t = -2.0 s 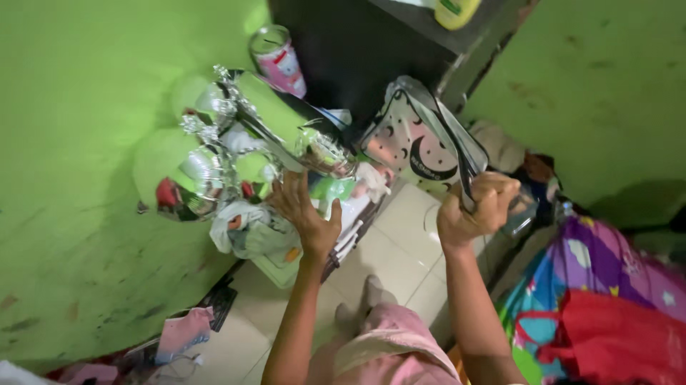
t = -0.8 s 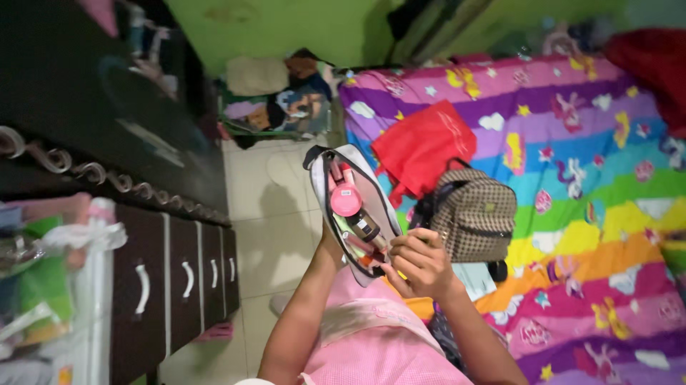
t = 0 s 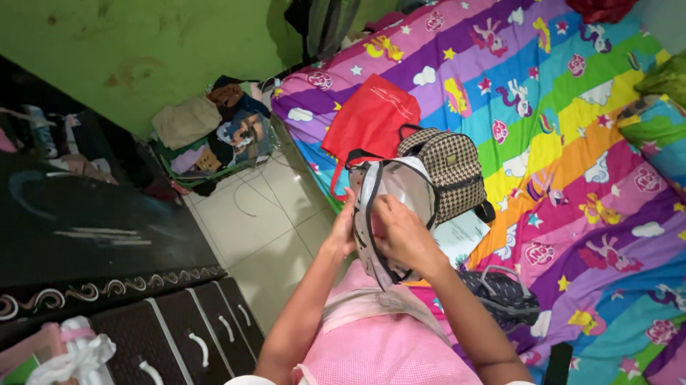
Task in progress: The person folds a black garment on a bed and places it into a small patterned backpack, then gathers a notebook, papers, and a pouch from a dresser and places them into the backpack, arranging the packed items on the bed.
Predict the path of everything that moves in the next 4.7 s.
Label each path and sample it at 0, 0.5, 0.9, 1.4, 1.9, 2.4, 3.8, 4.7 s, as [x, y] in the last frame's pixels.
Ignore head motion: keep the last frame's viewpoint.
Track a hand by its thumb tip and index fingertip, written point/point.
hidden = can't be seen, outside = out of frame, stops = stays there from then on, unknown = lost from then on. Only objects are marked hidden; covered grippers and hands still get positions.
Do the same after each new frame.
grey moon-print cosmetic pouch: [392, 219] [389, 234] [355, 239] [353, 212] [276, 238] [164, 293] outside [73, 220]
left hand: [345, 189]/[381, 196] [364, 201]/[386, 200] [349, 199]/[371, 198] [338, 185]/[365, 181] [257, 240]/[285, 221] [141, 296]/[162, 258] outside [83, 255]/[63, 241]
right hand: [372, 236]/[370, 198] [362, 237]/[371, 213] [369, 245]/[362, 229] [393, 207]/[386, 181] [290, 226]/[265, 224] [168, 294]/[173, 288] outside [29, 197]/outside

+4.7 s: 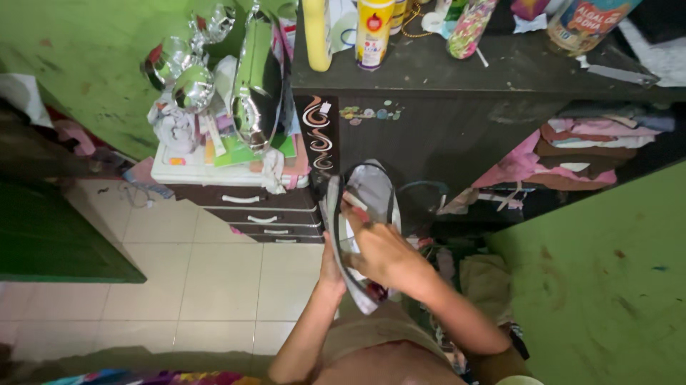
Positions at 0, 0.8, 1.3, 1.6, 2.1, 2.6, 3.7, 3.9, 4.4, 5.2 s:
grey moon-print cosmetic pouch: [362, 230] [317, 235] outside outside outside outside outside outside outside outside
floral bottle with lilac cap: [471, 26] [498, 33] [189, 326] outside outside stops
left hand: [325, 229]/[351, 215] [302, 223]/[331, 217] [133, 380]/[156, 335] outside outside outside outside outside outside outside
right hand: [350, 252]/[345, 202] [492, 75]/[499, 67] outside/[148, 382] outside outside outside outside outside outside outside

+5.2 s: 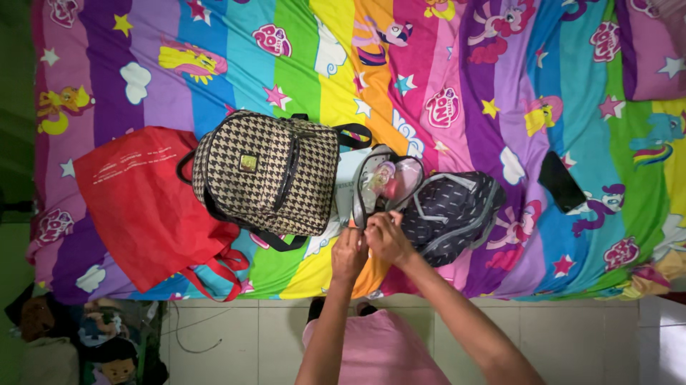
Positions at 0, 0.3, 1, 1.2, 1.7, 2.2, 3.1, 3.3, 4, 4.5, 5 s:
grey moon-print cosmetic pouch: [384, 189] [375, 203] [378, 213] [370, 192] [384, 137] stops
white notebook with leaf print: [348, 182] [348, 182] [348, 182] [348, 182] [358, 181] [373, 182] [295, 187] [326, 194] [352, 201] [335, 173] [314, 158]
small houndstooth backpack: [266, 174] [266, 174] [266, 174] [266, 174] [266, 174] [266, 174] [251, 171] [266, 170] [309, 173] [311, 174] [311, 166]
left hand: [363, 236]/[359, 230] [360, 253]/[355, 250] [380, 239]/[378, 237] [382, 201]/[379, 202] [388, 177]/[379, 168] [378, 199]/[367, 191] [225, 173]/[196, 147] [279, 186]/[263, 152] [276, 192]/[289, 183] [263, 224]/[282, 195] [294, 207]/[290, 180]
right hand: [369, 231]/[371, 230] [399, 188]/[401, 185] [393, 173]/[402, 166] [386, 206]/[401, 176] [408, 171]/[416, 142] [396, 195]/[419, 166] [294, 201]/[313, 180] [332, 217]/[359, 197] [348, 228]/[370, 224] [322, 194]/[335, 194] [300, 184]/[319, 190]

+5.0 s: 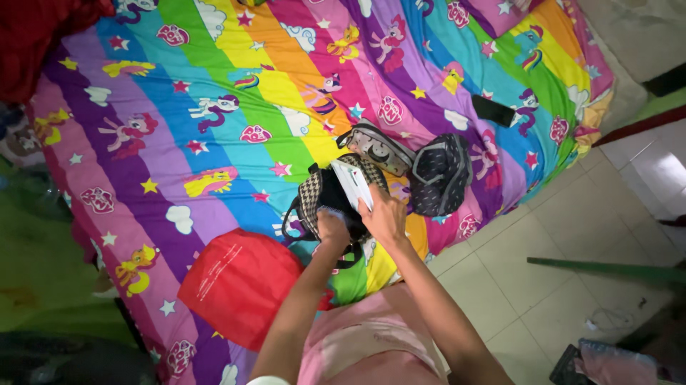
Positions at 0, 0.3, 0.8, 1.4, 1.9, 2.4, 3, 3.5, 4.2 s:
white notebook with leaf print: [353, 185] [362, 196] [356, 180] [345, 186] [338, 197] [328, 196] [315, 194] [315, 198] [321, 198]
left hand: [348, 229]/[333, 215] [341, 220]/[327, 204] [343, 200]/[349, 193] [366, 208]/[352, 200] [346, 207]/[336, 200] [338, 218]/[315, 209] [323, 214]/[311, 205] [325, 212]/[310, 206] [330, 214]/[317, 207]
right hand: [360, 200]/[373, 196] [372, 207]/[383, 200] [364, 199]/[378, 201] [356, 207]/[366, 206] [342, 204]/[351, 195] [333, 211]/[341, 202] [351, 227]/[352, 206] [332, 206]/[329, 193] [343, 217]/[335, 201]

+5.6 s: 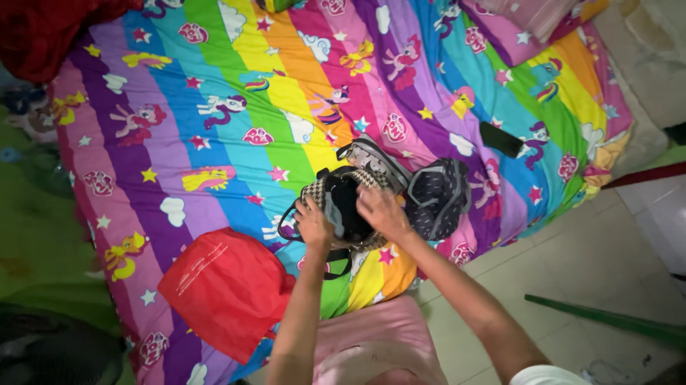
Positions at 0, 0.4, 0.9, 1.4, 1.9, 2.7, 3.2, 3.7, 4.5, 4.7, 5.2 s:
white notebook with leaf print: [331, 212] [341, 200] [353, 184] [366, 169] stops
small houndstooth backpack: [343, 210] [347, 211] [332, 211] [340, 200] [340, 197] [391, 203] [379, 197] stops
black patterned fabric bag with grey trim: [437, 199] [437, 199] [437, 199] [436, 196] [427, 194] [447, 180] [442, 179] [383, 213] [316, 233] [310, 244] [310, 243]
left hand: [327, 224]/[306, 193] [328, 192]/[325, 165] [343, 219]/[343, 201] [380, 219]/[367, 195] [369, 213]/[338, 197] [398, 223]/[398, 200] [469, 229]/[438, 197] [354, 249]/[343, 229] [324, 282]/[280, 248] [311, 263]/[299, 241] [291, 272]/[290, 256]
right hand: [371, 208]/[363, 199] [380, 220]/[385, 191] [349, 221]/[354, 202] [430, 201]/[450, 186] [439, 192]/[444, 194] [472, 170]/[468, 163] [468, 161]/[463, 152] [456, 173]/[447, 155] [326, 242]/[338, 241] [323, 246]/[336, 243] [332, 249]/[334, 238]

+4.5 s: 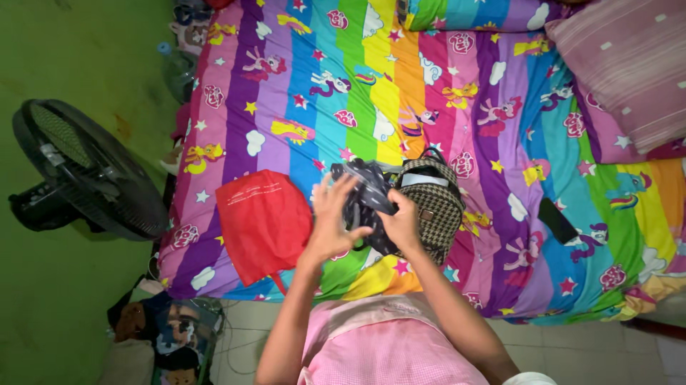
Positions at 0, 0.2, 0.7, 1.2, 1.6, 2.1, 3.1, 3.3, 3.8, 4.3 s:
black patterned fabric bag with grey trim: [364, 203] [356, 205] [353, 205] [352, 229] [349, 237] [338, 247] [353, 247] [348, 265] [345, 184] [353, 181]
left hand: [364, 227]/[351, 180] [362, 208]/[364, 185] [344, 207]/[352, 193] [322, 212]/[315, 185] [352, 210]/[348, 212] [350, 215]/[351, 209] [366, 243]/[350, 235] [360, 250]/[343, 245] [351, 199]/[345, 179] [342, 227]/[340, 211]
right hand: [376, 205]/[386, 209] [372, 207]/[383, 209] [376, 216]/[382, 208] [390, 209]/[399, 210] [391, 203]/[394, 192] [357, 220]/[358, 213] [371, 201]/[385, 178] [357, 275]/[359, 249] [350, 208]/[353, 210] [340, 208]/[357, 198]

